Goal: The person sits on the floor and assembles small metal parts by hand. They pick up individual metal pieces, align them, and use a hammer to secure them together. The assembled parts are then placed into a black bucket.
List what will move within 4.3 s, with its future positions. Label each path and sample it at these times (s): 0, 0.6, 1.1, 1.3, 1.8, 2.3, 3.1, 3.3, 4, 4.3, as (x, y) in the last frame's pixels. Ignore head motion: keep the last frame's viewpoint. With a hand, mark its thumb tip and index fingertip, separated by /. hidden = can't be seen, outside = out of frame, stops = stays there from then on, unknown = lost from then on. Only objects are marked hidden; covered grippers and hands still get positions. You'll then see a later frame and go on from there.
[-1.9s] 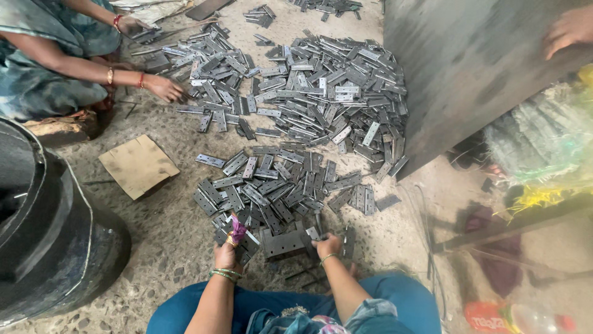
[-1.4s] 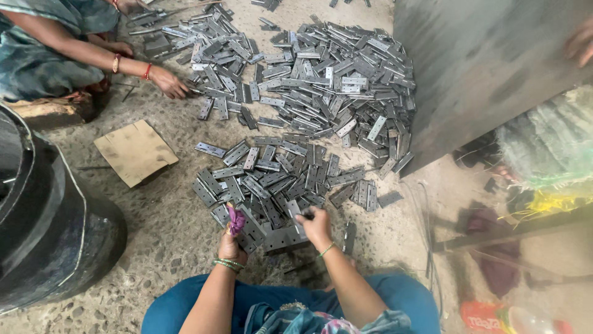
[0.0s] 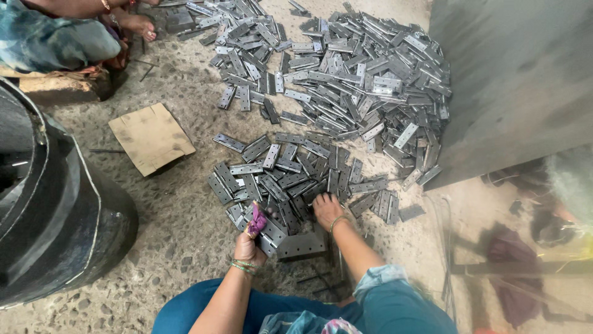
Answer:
stack of metal hinges: (267, 234) (265, 231) (256, 230) (253, 230) (254, 232) (252, 233) (261, 235) (262, 234) (229, 226) (238, 229)
metal hinge: hidden (326, 218) (323, 232) (308, 242) (308, 233) (316, 221) (302, 212) (270, 232) hidden hidden
left hand: (260, 222)/(267, 211) (259, 217)/(266, 209) (255, 215)/(259, 209) (254, 214)/(256, 206) (254, 217)/(255, 209) (250, 220)/(256, 211) (246, 219)/(253, 209) (249, 219)/(262, 213) (230, 219)/(227, 210) (237, 221)/(239, 207)
right hand: (320, 210)/(317, 201) (325, 217)/(323, 215) (317, 234)/(318, 222) (312, 237)/(317, 234) (305, 243)/(315, 234) (315, 230)/(310, 231) (309, 222)/(307, 219) (269, 247)/(277, 229) (277, 227)/(278, 209) (258, 238)/(257, 222)

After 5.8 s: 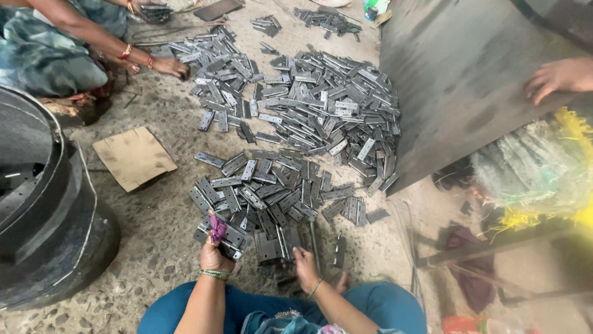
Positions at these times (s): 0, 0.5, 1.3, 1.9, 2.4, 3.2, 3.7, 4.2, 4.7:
stack of metal hinges: (223, 238) (232, 236) (256, 240) (218, 229) (209, 232) (221, 235) (223, 237) (225, 240) (228, 238)
metal hinge: (285, 242) (282, 230) (265, 235) hidden hidden hidden hidden hidden hidden
metal hinge: hidden hidden hidden hidden (269, 224) (293, 239) (291, 231) (285, 240) (289, 244)
left hand: (220, 226)/(223, 218) (235, 229)/(232, 221) (234, 231)/(237, 221) (209, 227)/(207, 211) (206, 227)/(201, 214) (213, 224)/(215, 211) (214, 223)/(217, 214) (220, 225)/(227, 215) (232, 225)/(228, 217)
right hand: (293, 245)/(289, 248) (289, 244)/(291, 234) (285, 241)/(282, 239) (265, 220)/(264, 209) (266, 234)/(278, 225) (295, 243)/(287, 246) (289, 242)/(287, 242) (283, 245)/(282, 250) (290, 242)/(287, 248)

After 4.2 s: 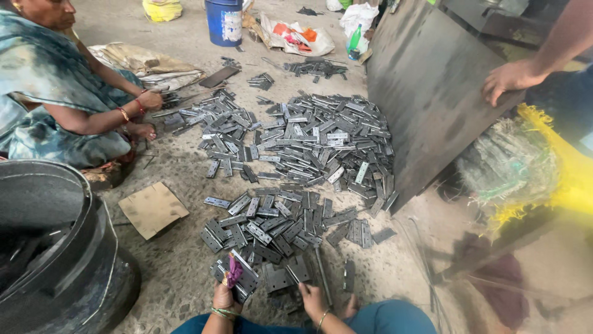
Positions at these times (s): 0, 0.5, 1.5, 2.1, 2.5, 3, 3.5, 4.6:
stack of metal hinges: (235, 276) (238, 274) (253, 266) (260, 270) (262, 271) (251, 277) (268, 293) (291, 286)
metal rod hammer: (322, 274) (322, 274) (322, 274) (322, 274) (322, 274) (322, 274) (325, 277) (338, 265)
metal hinge: (296, 273) (300, 276) (274, 272) (288, 273) (285, 277) hidden hidden hidden
left hand: (228, 262)/(236, 253) (240, 261)/(236, 255) (257, 257)/(249, 250) (266, 263)/(255, 253) (264, 265)/(240, 266) (236, 278)/(249, 273) (262, 285)/(266, 283) (296, 294)/(290, 275)
right hand: (293, 277)/(294, 283) (300, 273)/(299, 281) (279, 269)/(279, 265) (294, 265)/(288, 268) (293, 271)/(288, 275) (254, 308)/(252, 292) (324, 298)/(328, 289) (327, 284)/(329, 278)

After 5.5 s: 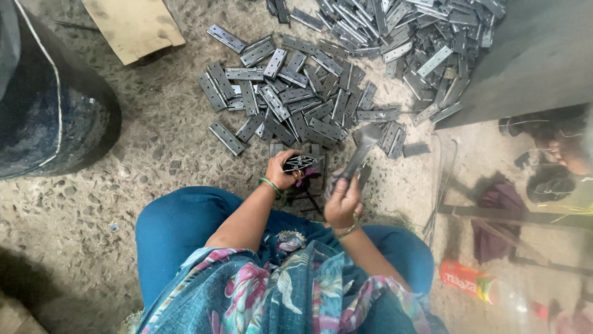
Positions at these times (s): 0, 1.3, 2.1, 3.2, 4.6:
stack of metal hinges: (298, 163) (297, 166) (299, 168) outside hidden
metal rod hammer: (356, 161) (320, 159) (344, 151) hidden hidden
left hand: (297, 171)/(301, 151) (296, 170)/(298, 154) (294, 174)/(300, 158) outside (274, 152)/(265, 130)
right hand: (341, 180)/(334, 179) (323, 175)/(327, 180) (343, 163)/(347, 165) (300, 106)/(300, 84) (326, 133)/(332, 124)

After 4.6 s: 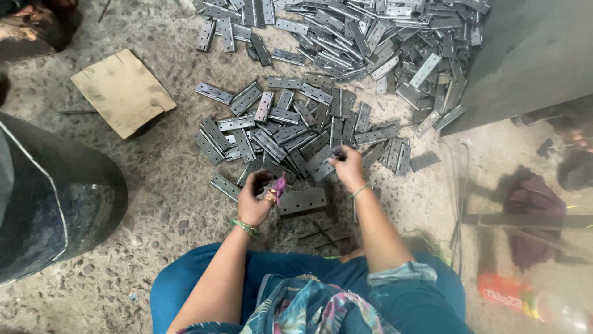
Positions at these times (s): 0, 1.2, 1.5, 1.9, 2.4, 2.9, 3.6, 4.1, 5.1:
stack of metal hinges: (322, 163) (249, 176) (256, 177) (257, 177) (255, 182) (261, 184) (271, 191) (275, 188) (286, 209)
metal hinge: hidden (306, 143) (321, 150) (316, 176) (317, 178) (311, 181) (286, 208) (305, 194) (284, 216)
left hand: (278, 189)/(266, 169) (254, 171)/(244, 170) (256, 167)/(251, 161) (256, 168)/(256, 158) (254, 173)/(253, 161) (270, 181)/(256, 163) (281, 187)/(272, 171) (287, 185)/(277, 174) (263, 181)/(291, 188)
right hand: (327, 159)/(332, 148) (312, 161)/(303, 149) (322, 144)/(324, 133) (314, 183)/(310, 179) (316, 182)/(310, 189) (308, 184)/(305, 192) (294, 204)/(295, 210) (306, 195)/(304, 195) (305, 213)/(296, 208)

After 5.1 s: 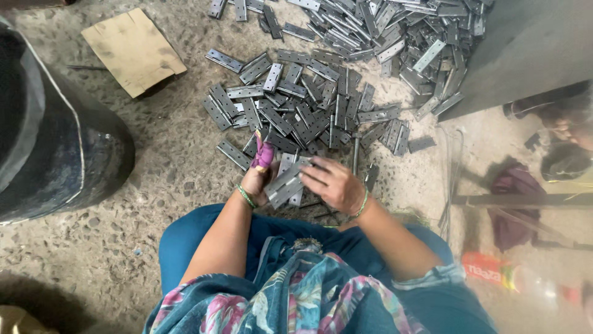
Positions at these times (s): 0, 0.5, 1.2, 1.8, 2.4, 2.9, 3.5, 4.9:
stack of metal hinges: (287, 181) (287, 169) (272, 157) (266, 154) (268, 150) (275, 150) (279, 153) (261, 148)
metal hinge: hidden (335, 140) (327, 132) (318, 164) (316, 161) (293, 174) (308, 171) hidden
left hand: (267, 152)/(294, 162) (295, 175)/(295, 163) (273, 154)/(271, 148) (265, 140)/(262, 134) (274, 145)/(269, 135) (289, 154)/(279, 138) (292, 152)/(285, 136) (261, 144)/(258, 136)
right hand: (308, 181)/(301, 175) (324, 143)/(325, 132) (321, 137)/(328, 133) (320, 161)/(313, 160) (311, 161)/(306, 168) (299, 168)/(298, 166) (313, 162)/(306, 162) (315, 141)/(323, 130)

